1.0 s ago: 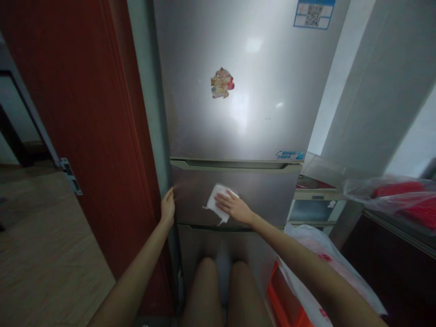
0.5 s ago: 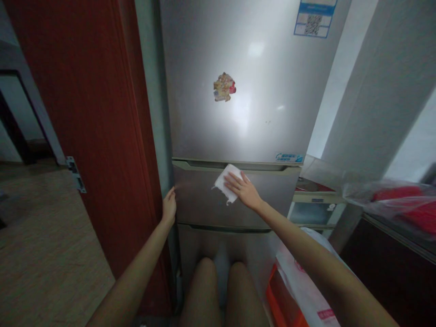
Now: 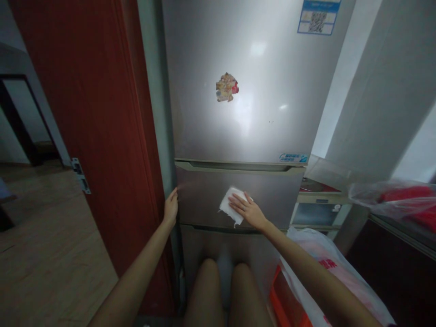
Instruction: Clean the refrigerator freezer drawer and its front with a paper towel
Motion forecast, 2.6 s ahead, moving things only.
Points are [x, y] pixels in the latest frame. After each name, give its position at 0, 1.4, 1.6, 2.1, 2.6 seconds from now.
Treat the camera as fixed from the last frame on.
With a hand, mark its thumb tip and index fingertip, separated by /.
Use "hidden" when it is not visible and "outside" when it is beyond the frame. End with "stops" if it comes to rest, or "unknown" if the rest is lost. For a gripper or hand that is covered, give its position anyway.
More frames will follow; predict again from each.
white paper towel: [233, 204] [190, 188] [214, 190] [222, 226] [220, 183]
right hand: [238, 211]/[228, 205] [188, 200]/[180, 194] [213, 202]/[204, 195] [223, 239]/[215, 233] [226, 187]/[214, 179]

